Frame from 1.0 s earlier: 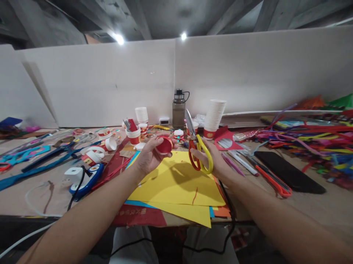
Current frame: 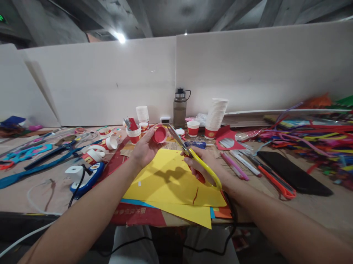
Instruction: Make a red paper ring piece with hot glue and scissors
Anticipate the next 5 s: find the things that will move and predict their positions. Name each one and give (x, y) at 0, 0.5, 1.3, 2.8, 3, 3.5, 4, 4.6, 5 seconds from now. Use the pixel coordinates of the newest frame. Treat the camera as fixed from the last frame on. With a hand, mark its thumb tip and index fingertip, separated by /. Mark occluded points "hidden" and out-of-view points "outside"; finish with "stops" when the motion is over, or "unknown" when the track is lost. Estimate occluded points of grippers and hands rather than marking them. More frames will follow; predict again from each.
small red paper cup piece: (160, 135) (160, 137) (162, 139) (163, 139) (162, 136) (156, 136) (166, 136) (167, 141) (167, 137)
scissors with yellow and red handles: (190, 153) (189, 152) (192, 151) (189, 156) (187, 156) (196, 143) (192, 146) stops
left hand: (154, 128)/(160, 124) (150, 128)/(165, 128) (156, 131)/(167, 128) (160, 132)/(169, 130) (156, 130)/(165, 127) (150, 130)/(160, 126) (160, 131)/(167, 125) (161, 133)/(169, 133) (168, 140)/(167, 132)
right hand: (184, 159)/(183, 157) (184, 158)/(184, 159) (185, 156)/(184, 155) (183, 162)/(183, 162) (182, 163)/(182, 164) (186, 149)/(186, 143) (186, 151)/(188, 143) (187, 149)/(186, 142) (185, 151)/(185, 146)

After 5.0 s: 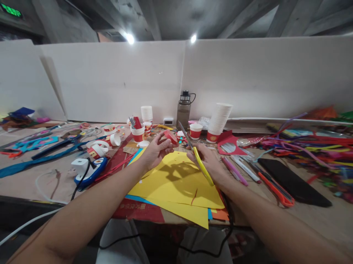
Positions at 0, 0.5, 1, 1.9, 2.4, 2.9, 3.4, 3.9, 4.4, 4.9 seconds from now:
small red paper cup piece: (170, 137) (169, 140) (174, 142) (174, 144) (174, 142) (174, 144) (175, 145) (169, 143) (171, 143) (168, 144)
scissors with yellow and red handles: (194, 149) (193, 149) (195, 148) (195, 149) (191, 151) (193, 151) (192, 152) (191, 152) (190, 152) (188, 153)
left hand: (172, 140)/(170, 133) (169, 139)/(173, 135) (177, 150)/(174, 133) (171, 139)/(180, 140) (173, 141)/(176, 133) (172, 144)/(179, 136) (172, 139)/(179, 143) (162, 132)/(176, 140) (165, 133)/(177, 138) (163, 132)/(172, 141)

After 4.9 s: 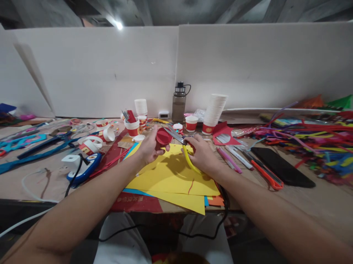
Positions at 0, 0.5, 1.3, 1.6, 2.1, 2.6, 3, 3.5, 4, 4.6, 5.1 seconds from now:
scissors with yellow and red handles: (184, 144) (187, 142) (193, 137) (188, 143) (185, 142) stops
left hand: (158, 124)/(168, 133) (157, 123)/(169, 131) (157, 130)/(170, 125) (157, 131)/(170, 124) (160, 127)/(171, 128) (161, 127)/(174, 129) (160, 125)/(173, 129) (156, 122)/(170, 131) (150, 118)/(167, 128) (154, 121)/(169, 131) (153, 120)/(165, 126)
right hand: (184, 150)/(182, 139) (183, 147)/(183, 139) (187, 141)/(188, 134) (185, 147)/(185, 136) (187, 149)/(185, 136) (188, 149)/(186, 136) (188, 149)/(186, 136) (187, 149)/(185, 137) (187, 150)/(185, 139) (186, 151)/(184, 140) (189, 150)/(186, 140)

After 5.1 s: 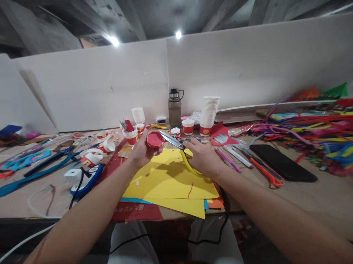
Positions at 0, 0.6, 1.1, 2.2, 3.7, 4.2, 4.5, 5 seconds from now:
left hand: (148, 128)/(160, 132) (149, 128)/(162, 136) (147, 127)/(162, 138) (147, 127)/(162, 132) (146, 126)/(161, 137) (146, 125)/(159, 137) (149, 127)/(161, 141) (147, 127)/(161, 144)

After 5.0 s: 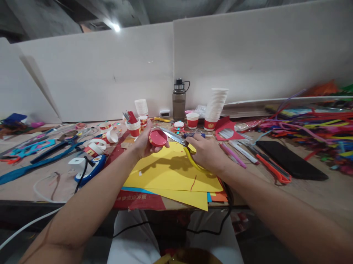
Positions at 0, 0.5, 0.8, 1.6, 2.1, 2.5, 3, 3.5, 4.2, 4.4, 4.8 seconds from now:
left hand: (151, 118)/(165, 136) (152, 119)/(166, 126) (152, 119)/(167, 128) (150, 118)/(166, 128) (148, 117)/(165, 130) (152, 119)/(166, 133) (150, 118)/(165, 134) (156, 121)/(169, 130) (152, 119)/(167, 130) (156, 121)/(166, 129) (156, 120)/(165, 133)

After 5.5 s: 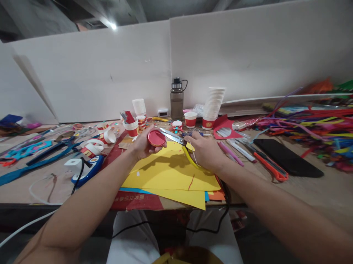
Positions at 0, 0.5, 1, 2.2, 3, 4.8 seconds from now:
small red paper cup piece: (156, 139) (155, 139) (156, 141) (162, 134) (164, 138) (159, 134)
scissors with yellow and red handles: (184, 143) (184, 144) (184, 145) (189, 140) (195, 132) (207, 119)
left hand: (155, 125)/(162, 136) (153, 123)/(162, 138) (156, 125)/(165, 141) (165, 143)/(167, 126) (161, 132)/(166, 130) (155, 129)/(165, 126)
right hand: (189, 150)/(184, 139) (189, 150)/(183, 140) (189, 151)/(183, 141) (197, 145)/(191, 136) (198, 136)/(191, 128) (197, 119)/(208, 108)

